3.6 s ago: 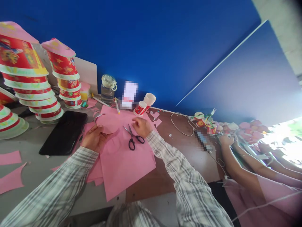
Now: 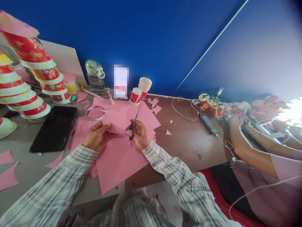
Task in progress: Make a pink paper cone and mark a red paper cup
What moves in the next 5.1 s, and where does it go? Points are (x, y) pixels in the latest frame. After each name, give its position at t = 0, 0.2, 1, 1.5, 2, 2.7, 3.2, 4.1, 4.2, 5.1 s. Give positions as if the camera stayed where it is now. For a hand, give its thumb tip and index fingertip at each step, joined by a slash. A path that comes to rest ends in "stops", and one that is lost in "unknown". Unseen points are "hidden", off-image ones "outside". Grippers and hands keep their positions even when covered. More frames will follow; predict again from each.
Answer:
pink paper circle: (116, 122) (121, 123) (108, 118) (103, 117) (106, 118) stops
black-handled scissors: (134, 125) (134, 123) (132, 129) (120, 138) stops
left hand: (111, 124)/(110, 122) (117, 129)/(118, 124) (108, 122)/(106, 122) (103, 120)/(101, 123) (106, 121)/(105, 121) stops
right hand: (126, 132)/(130, 121) (127, 129)/(132, 120) (127, 135)/(128, 125) (119, 147)/(118, 138) stops

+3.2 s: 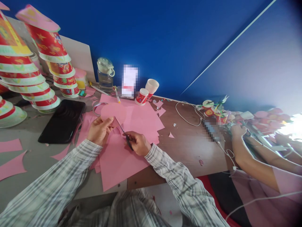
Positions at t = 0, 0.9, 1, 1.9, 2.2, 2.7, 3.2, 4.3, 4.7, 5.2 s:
pink paper circle: (114, 115) (114, 115) (114, 115) (114, 115) (114, 115) (114, 115) (106, 110) (116, 113) (119, 115) (129, 122)
black-handled scissors: (126, 134) (126, 135) (126, 135) (126, 135) (126, 135) (126, 135) (130, 131) (140, 124) (142, 124) (146, 124)
left hand: (113, 118)/(112, 116) (113, 118)/(111, 116) (113, 118)/(112, 116) (114, 118)/(112, 117) (114, 118)/(112, 117) (114, 118)/(112, 117) (106, 114)/(105, 114) (113, 118)/(112, 118) (115, 120)/(115, 119) (124, 127)/(124, 126)
right hand: (125, 142)/(123, 135) (124, 143)/(123, 136) (124, 143)/(123, 136) (124, 143)/(123, 136) (124, 143)/(123, 136) (124, 143)/(123, 136) (129, 139)/(129, 131) (139, 129)/(140, 123) (138, 126)/(138, 120) (136, 125)/(136, 130)

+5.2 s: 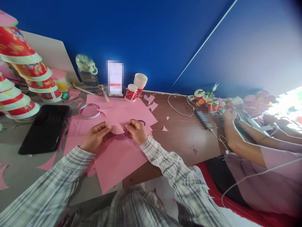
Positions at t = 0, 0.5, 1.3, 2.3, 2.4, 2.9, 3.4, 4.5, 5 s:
pink paper circle: (118, 121) (117, 121) (116, 124) (118, 124) (118, 123) (115, 127) (117, 123) (104, 126) (106, 125)
left hand: (112, 127)/(113, 126) (116, 130)/(115, 123) (111, 130)/(111, 118) (115, 132)/(117, 129) (113, 130)/(115, 127) (120, 132)/(119, 134) (114, 128)/(113, 128) (101, 122)/(104, 118) (97, 120)/(105, 119)
right hand: (125, 124)/(126, 128) (124, 126)/(124, 130) (131, 125)/(125, 118) (128, 124)/(129, 123) (128, 124)/(129, 123) (124, 127)/(126, 126) (127, 125)/(128, 124) (106, 99)/(108, 98) (103, 99)/(107, 100)

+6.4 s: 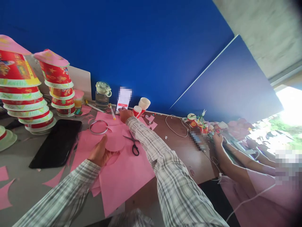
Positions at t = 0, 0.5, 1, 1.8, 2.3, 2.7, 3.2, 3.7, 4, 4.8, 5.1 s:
pink paper circle: (115, 142) (114, 141) (119, 148) stops
white glue stick: (120, 111) (127, 109) (140, 140) (128, 147) (126, 146) (133, 142) (136, 145) (130, 147) (130, 147) (130, 146) (134, 144)
left hand: (106, 135)/(115, 135) (107, 134)/(113, 134) (117, 142)/(117, 133) (127, 152)/(126, 145) (125, 149)/(123, 145) (124, 153)/(124, 138) (119, 152)/(125, 147) (116, 151)/(122, 136) stops
right hand: (120, 114)/(120, 111) (124, 112)/(127, 109) (139, 139)/(142, 138) (137, 145)/(130, 147) (134, 149)/(133, 151) (139, 144)/(134, 142) (137, 145)/(134, 144) (127, 148)/(126, 145) (127, 149)/(126, 146) (126, 149)/(126, 146) (133, 144)/(131, 143)

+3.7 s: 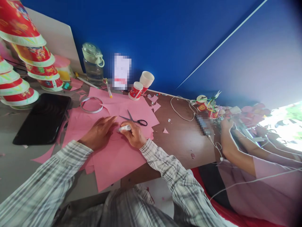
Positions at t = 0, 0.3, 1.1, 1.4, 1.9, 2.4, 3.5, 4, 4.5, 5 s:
right hand: (122, 130)/(121, 126) (121, 131)/(121, 127) (121, 130)/(121, 127) (128, 125)/(127, 124) (128, 126)/(126, 126) (128, 125)/(126, 124) (126, 124)/(125, 121) (125, 124)/(125, 123) stops

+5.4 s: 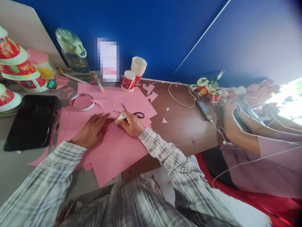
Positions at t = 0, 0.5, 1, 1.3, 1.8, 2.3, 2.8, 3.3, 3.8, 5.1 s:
white glue stick: (121, 118) (121, 118) (122, 116) (125, 114) (120, 118) (120, 118) (132, 104) (129, 105) (123, 110) (127, 110)
left hand: (105, 128)/(111, 113) (106, 128)/(111, 112) (105, 128)/(111, 112) (105, 129)/(112, 114) (105, 128)/(110, 114) (105, 128)/(111, 113) (106, 128)/(110, 113) (109, 127)/(108, 113) (110, 129)/(106, 118) (109, 125)/(105, 111)
right hand: (119, 118)/(120, 117) (119, 118)/(120, 117) (119, 119)/(121, 118) (123, 114)/(123, 113) (118, 118)/(119, 117) (116, 121)/(120, 122) (135, 106)/(134, 101) (133, 109)/(132, 102) (126, 112)/(125, 108) (120, 118)/(119, 119)

